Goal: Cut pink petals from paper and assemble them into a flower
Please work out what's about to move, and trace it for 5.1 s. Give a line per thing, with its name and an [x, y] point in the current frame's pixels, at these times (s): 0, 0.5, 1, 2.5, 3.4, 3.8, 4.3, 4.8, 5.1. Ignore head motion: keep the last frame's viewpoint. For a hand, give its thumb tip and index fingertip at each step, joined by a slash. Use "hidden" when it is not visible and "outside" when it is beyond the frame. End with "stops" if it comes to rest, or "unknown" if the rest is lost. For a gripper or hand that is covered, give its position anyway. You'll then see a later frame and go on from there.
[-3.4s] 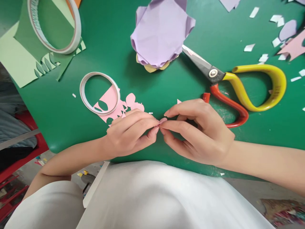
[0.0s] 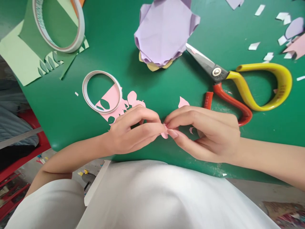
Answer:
small pink folded petal cluster: [164, 132] [164, 133] [165, 129] [167, 126] [165, 130] [166, 129] [164, 127] [164, 133] [162, 126]
left hand: [161, 126]/[165, 131] [166, 134]/[160, 129] [169, 131]/[160, 128] [160, 126]/[160, 132] [163, 134]/[162, 128] [161, 132]/[166, 122] [160, 129]/[166, 127] [160, 139]/[159, 140] [159, 132]/[156, 132]
right hand: [169, 127]/[168, 134] [167, 134]/[165, 137] [167, 130]/[168, 130] [168, 129]/[171, 132] [171, 132]/[169, 140] [169, 131]/[171, 138] [169, 130]/[172, 135] [170, 130]/[170, 133] [173, 131]/[173, 132]

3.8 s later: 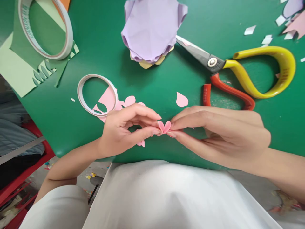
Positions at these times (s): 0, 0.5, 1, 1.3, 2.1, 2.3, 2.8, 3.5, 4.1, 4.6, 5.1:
small pink folded petal cluster: [164, 127] [162, 125] [163, 132] [160, 125] [157, 119] [157, 117] [159, 119] [162, 117] [161, 119] [160, 118] [160, 120]
larger pink paper petal cluster: [142, 142] [142, 142] [142, 142] [142, 142] [150, 142] [170, 132] [174, 130] [182, 128] [182, 132] [177, 127] [175, 127]
left hand: [160, 131]/[164, 120] [158, 128]/[164, 125] [160, 138]/[158, 139] [157, 130]/[154, 131] [154, 125]/[149, 129] [154, 126]/[146, 129] [157, 125]/[153, 128] [159, 128]/[161, 112] [161, 129]/[163, 125] [159, 125]/[158, 126] [158, 127]/[158, 131]
right hand: [168, 129]/[170, 136] [168, 128]/[171, 133] [169, 127]/[169, 131] [172, 128]/[172, 130] [156, 138]/[153, 142] [170, 133]/[172, 139] [177, 128]/[182, 136] [183, 126]/[185, 133] [183, 128]/[187, 139] [176, 128]/[183, 133] [173, 126]/[182, 134]

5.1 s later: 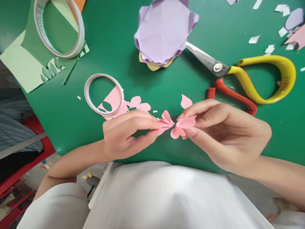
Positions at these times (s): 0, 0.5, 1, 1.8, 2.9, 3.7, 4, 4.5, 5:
small pink folded petal cluster: [166, 121] [165, 121] [166, 120] [162, 129] [162, 126] [164, 131] [165, 134] [165, 140] [164, 140]
larger pink paper petal cluster: [183, 127] [179, 126] [178, 126] [174, 132] [173, 127] [175, 132] [175, 136] [175, 140] [174, 141]
left hand: [163, 127]/[165, 131] [163, 127]/[165, 129] [165, 130]/[167, 131] [164, 131]/[174, 125] [159, 123]/[175, 123] [171, 139]/[171, 133] [171, 140]/[168, 134] [172, 145]/[165, 140] [170, 143]/[165, 140]
right hand: [178, 127]/[188, 135] [177, 128]/[191, 136] [175, 126]/[187, 135] [175, 135]/[178, 146] [175, 127]/[173, 132] [174, 131]/[175, 135] [173, 133]/[175, 138] [171, 137]/[173, 141] [171, 140]/[175, 137]

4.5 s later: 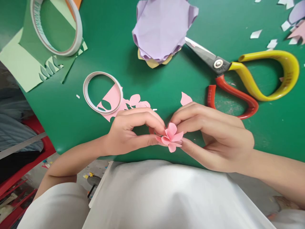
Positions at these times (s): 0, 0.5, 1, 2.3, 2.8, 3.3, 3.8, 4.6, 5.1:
small pink folded petal cluster: [164, 138] [163, 138] [164, 137] [165, 139] [164, 131] [164, 128] [157, 124] [163, 129] [164, 124]
larger pink paper petal cluster: [174, 138] [173, 138] [175, 137] [175, 141] [175, 132] [174, 128] [171, 127] [172, 137] [170, 136]
left hand: [172, 143]/[164, 139] [170, 141]/[165, 138] [173, 143]/[169, 138] [172, 142]/[167, 143] [168, 131]/[168, 132] [168, 130]/[169, 128] [163, 127]/[161, 127] [168, 131]/[165, 130] [168, 131]/[160, 128]
right hand: [171, 136]/[173, 139] [171, 139]/[174, 135] [170, 135]/[173, 139] [173, 138]/[172, 146] [170, 132]/[171, 134] [172, 125]/[172, 132] [180, 132]/[178, 126] [178, 132]/[178, 131] [173, 134]/[173, 140]

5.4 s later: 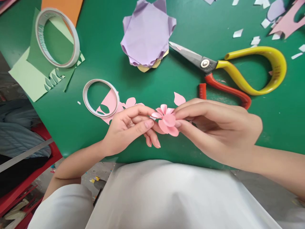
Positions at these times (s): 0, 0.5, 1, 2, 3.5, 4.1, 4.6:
small pink folded petal cluster: [162, 113] [158, 119] [155, 122] [160, 124] [156, 125] [159, 125] [159, 129]
larger pink paper petal cluster: [169, 125] [170, 124] [166, 127] [165, 133] [169, 123] [168, 133] [169, 136]
left hand: [156, 123]/[158, 120] [161, 129]/[156, 130] [155, 126]/[159, 134] [159, 125]/[158, 128] [160, 125]/[158, 127] [164, 134]/[163, 132] [163, 135]/[161, 132]
right hand: [171, 120]/[170, 126] [166, 122]/[168, 124] [165, 127]/[163, 130] [166, 127]/[164, 133] [166, 128]/[166, 129] [168, 131]/[169, 144] [168, 132]/[170, 144]

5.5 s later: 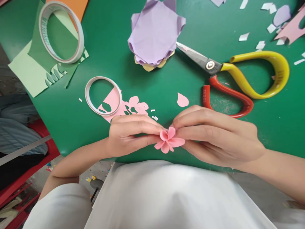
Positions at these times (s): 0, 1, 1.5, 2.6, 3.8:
larger pink paper petal cluster: [173, 142] [171, 143] [170, 145] [169, 137] [171, 135]
left hand: [169, 142]/[166, 140] [167, 138]/[165, 139] [165, 139]/[164, 145] [162, 130]/[159, 138] [159, 125]/[162, 135]
right hand: [169, 135]/[170, 146] [170, 134]/[167, 143] [170, 137]/[165, 144] [169, 129]/[166, 137] [170, 130]/[172, 137]

